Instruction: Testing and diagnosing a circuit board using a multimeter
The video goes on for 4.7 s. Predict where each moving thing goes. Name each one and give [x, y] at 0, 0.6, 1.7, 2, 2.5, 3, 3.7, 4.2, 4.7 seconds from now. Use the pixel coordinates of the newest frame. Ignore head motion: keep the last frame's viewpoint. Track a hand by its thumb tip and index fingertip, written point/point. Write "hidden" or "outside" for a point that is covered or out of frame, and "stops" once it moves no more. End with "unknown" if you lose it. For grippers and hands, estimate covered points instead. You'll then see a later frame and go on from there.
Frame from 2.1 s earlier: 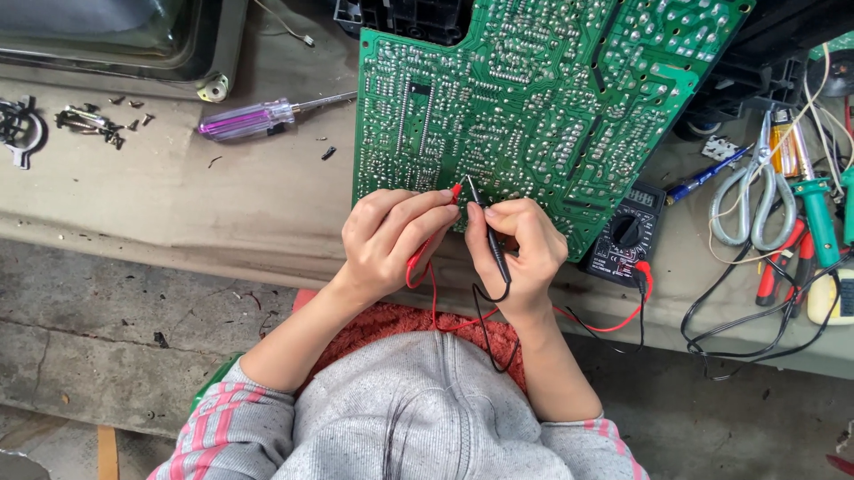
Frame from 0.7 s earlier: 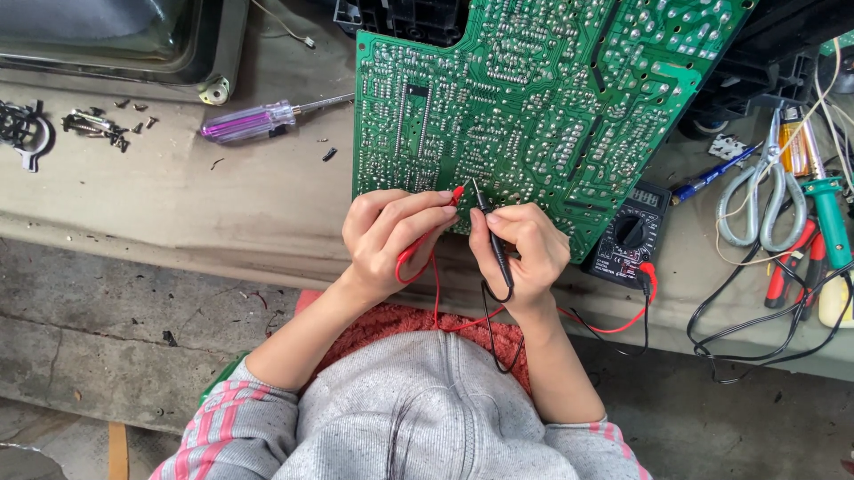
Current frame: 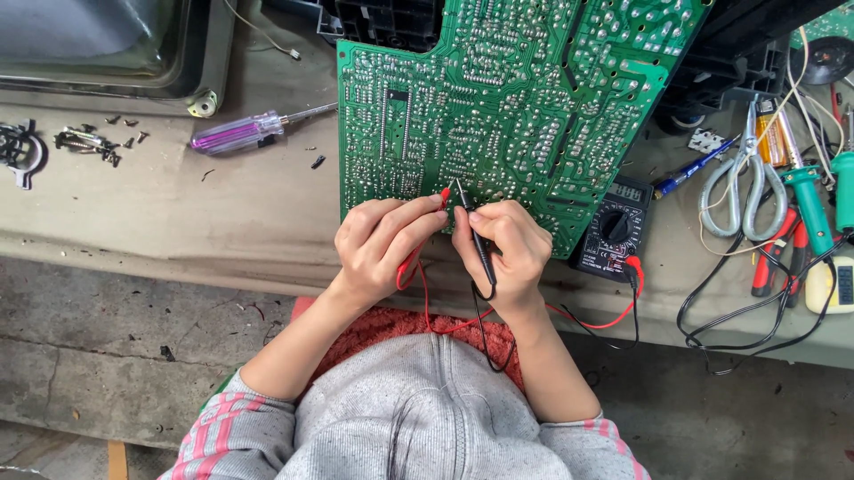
red multimeter probe: [424, 232] [415, 214] [434, 19] [438, 45] [428, 70] [431, 64] [443, 57] [457, 62] [456, 57]
black multimeter probe: [476, 237] [478, 246] [537, 52] [536, 85] [511, 97] [507, 90] [513, 81] [523, 82] [525, 81]
left hand: [424, 236]/[443, 214] [429, 205]/[435, 203] [443, 31]/outside [447, 60]/[465, 14] [438, 83]/[457, 52] [439, 80]/[455, 49] [455, 71]/[470, 37] [463, 78]/[486, 47] [464, 76]/[484, 43]
right hand: [460, 205]/[471, 224] [457, 213]/[468, 228] [520, 43]/[532, 27] [520, 66]/[535, 65] [494, 87]/[511, 86] [490, 87]/[507, 84] [499, 75]/[514, 69] [510, 73]/[523, 76] [510, 74]/[523, 73]

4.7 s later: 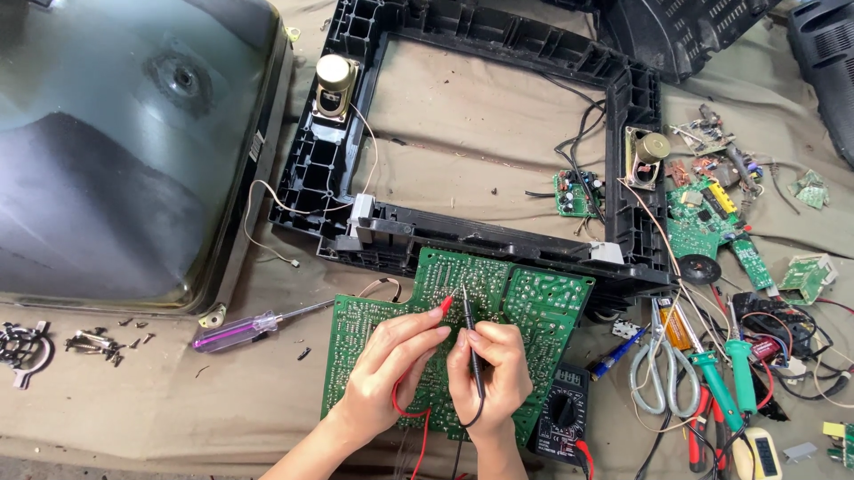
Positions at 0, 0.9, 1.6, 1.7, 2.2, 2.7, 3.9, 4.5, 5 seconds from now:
red multimeter probe: [424, 337] [429, 349] [435, 353] [435, 354] [434, 349] [436, 348] [443, 354] [443, 353] [433, 362]
black multimeter probe: [474, 347] [479, 359] [485, 363] [485, 363] [475, 358] [488, 358] [495, 363] [490, 361] [488, 366]
left hand: [430, 349]/[444, 330] [434, 357]/[449, 338] [439, 364]/[456, 342] [437, 364]/[456, 342] [431, 362]/[454, 339] [434, 361]/[457, 340] [445, 370]/[465, 345] [447, 372]/[465, 344] [437, 375]/[455, 356]
right hand: [463, 341]/[472, 341] [470, 348]/[478, 354] [477, 349]/[483, 357] [476, 348]/[482, 357] [466, 344]/[474, 356] [478, 349]/[488, 358] [488, 350]/[497, 362] [483, 347]/[490, 359] [479, 352]/[488, 361]

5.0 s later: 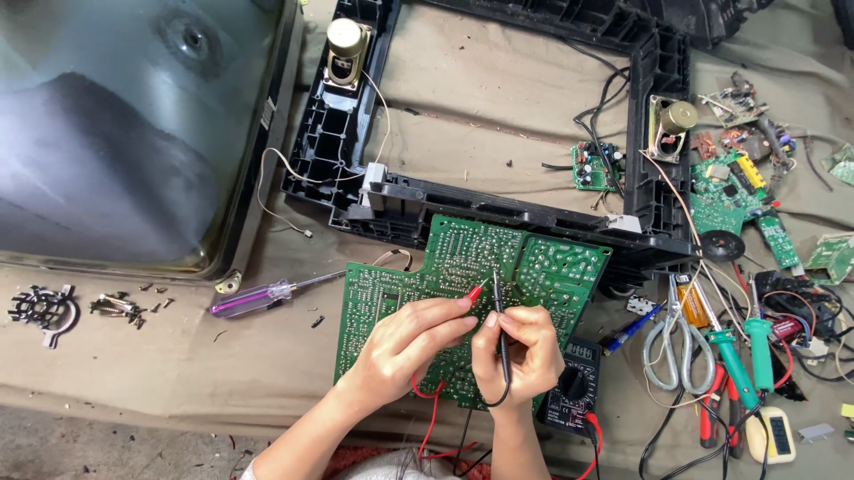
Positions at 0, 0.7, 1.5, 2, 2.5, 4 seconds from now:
red multimeter probe: [447, 324] [416, 325] [446, 335] [516, 309] stops
black multimeter probe: [502, 331] [471, 336] [551, 355] [567, 326] [569, 320] [564, 335]
left hand: [450, 337]/[469, 319] [418, 327]/[437, 315] [445, 349]/[466, 331] [515, 319]/[545, 301] [523, 321]/[545, 304] [522, 320]/[542, 303]
right hand: [493, 317]/[502, 326] [459, 334]/[471, 330] [545, 346]/[549, 344] [557, 312]/[566, 312] [559, 308]/[568, 306] [556, 317]/[561, 322]

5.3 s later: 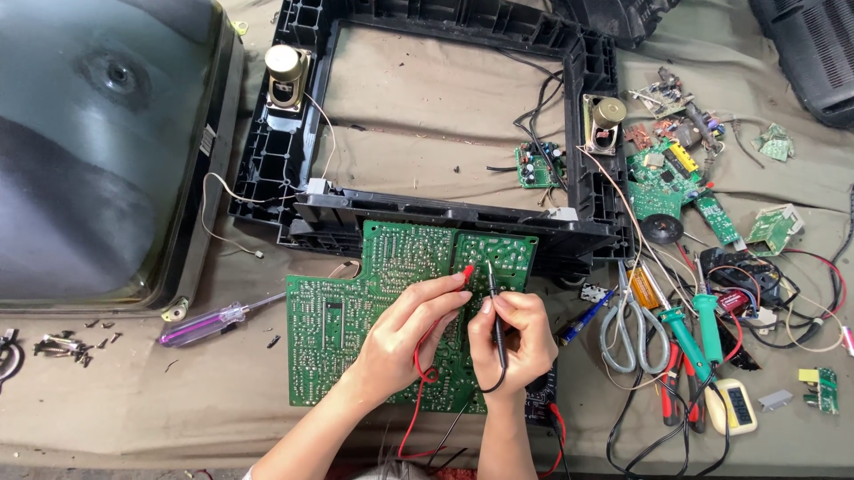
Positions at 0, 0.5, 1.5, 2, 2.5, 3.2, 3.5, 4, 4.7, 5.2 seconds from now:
red multimeter probe: [443, 305] [444, 305] [463, 311] [464, 305] [458, 321] [295, 384] outside [288, 372] [294, 365] [295, 361]
black multimeter probe: [498, 320] [490, 319] [506, 327] [498, 322] [517, 336] [478, 385] [431, 432] [350, 373] [342, 363] [343, 361]
left hand: [449, 314]/[465, 296] [449, 314]/[465, 296] [468, 324]/[482, 301] [461, 325]/[481, 300] [466, 337]/[477, 312] [264, 401]/[296, 391] outside [290, 384]/[308, 364] [297, 371]/[312, 358] [298, 370]/[314, 356]
right hand: [490, 303]/[495, 309] [485, 303]/[488, 310] [500, 309]/[503, 317] [492, 306]/[495, 311] [510, 320]/[518, 325] [468, 363]/[480, 370] [425, 407]/[420, 409] [336, 359]/[353, 358] [328, 345]/[341, 355] [330, 342]/[343, 352]

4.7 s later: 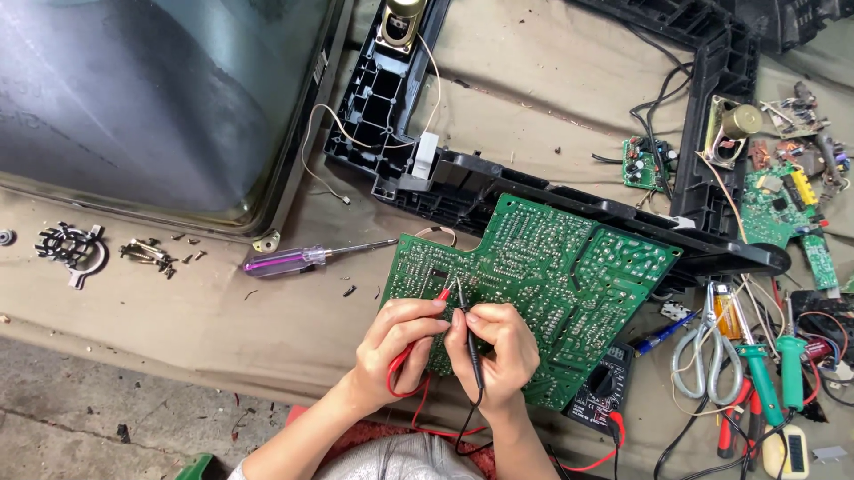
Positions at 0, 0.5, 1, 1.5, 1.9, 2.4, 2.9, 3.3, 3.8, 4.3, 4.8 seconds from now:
red multimeter probe: [420, 327] [421, 323] [419, 321] [388, 311] [392, 303] [388, 299] [390, 298] [392, 295] [395, 295] [406, 321] [453, 364]
black multimeter probe: [471, 336] [470, 334] [465, 328] [455, 333] [444, 318] [440, 311] [447, 312] [445, 307] [445, 305] [497, 347] [556, 399]
left hand: [424, 334]/[440, 324] [425, 333]/[439, 322] [423, 331]/[438, 318] [391, 322]/[408, 312] [391, 320]/[410, 305] [389, 315]/[406, 300] [389, 313]/[407, 297] [392, 310]/[410, 295] [395, 314]/[413, 293] [405, 345]/[423, 320] [456, 370]/[466, 365]
right hand: [457, 314]/[471, 328] [458, 311]/[471, 324] [452, 307]/[466, 320] [440, 314]/[457, 326] [433, 309]/[447, 310] [429, 303]/[444, 305] [436, 302]/[447, 303] [433, 299]/[447, 301] [434, 298]/[448, 301] [488, 338]/[500, 338] [553, 376]/[570, 386]

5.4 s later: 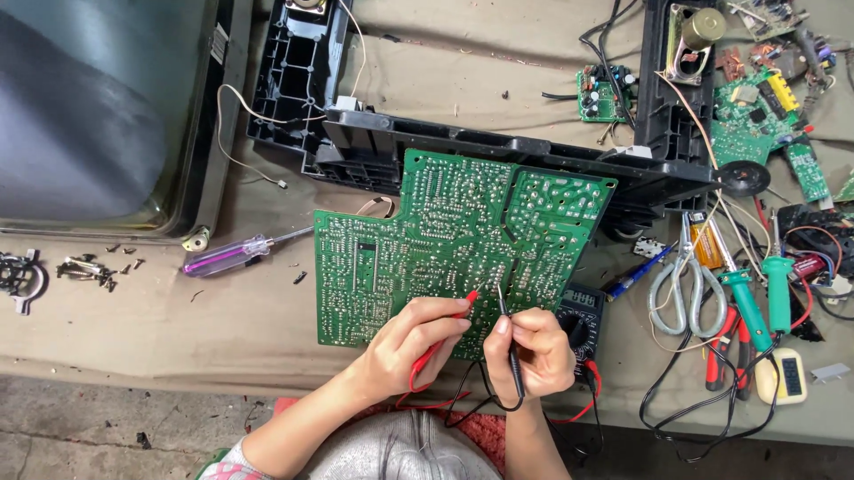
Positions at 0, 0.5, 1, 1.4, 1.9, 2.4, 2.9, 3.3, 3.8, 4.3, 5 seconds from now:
red multimeter probe: [444, 329] [453, 327] [452, 326] [450, 328] [430, 318] [438, 318] [440, 320] [425, 339] [425, 335] [429, 333] [430, 340]
black multimeter probe: [511, 341] [509, 341] [510, 332] [505, 335] [505, 341] [498, 335] [485, 338] [503, 354] [506, 351] [496, 348] [482, 347]
left hand: [455, 335]/[463, 322] [461, 333]/[472, 322] [460, 334]/[470, 321] [458, 334]/[469, 320] [434, 328]/[445, 315] [443, 326]/[455, 310] [452, 329]/[456, 314] [432, 342]/[444, 334] [435, 339]/[445, 328] [442, 341]/[450, 326] [439, 338]/[454, 334]
right hand: [504, 320]/[517, 341] [502, 320]/[514, 340] [502, 314]/[515, 330] [498, 313]/[507, 332] [496, 323]/[511, 339] [487, 316]/[502, 332] [474, 317]/[486, 332] [493, 331]/[506, 347] [495, 329]/[508, 345] [487, 325]/[498, 342] [480, 320]/[480, 336]

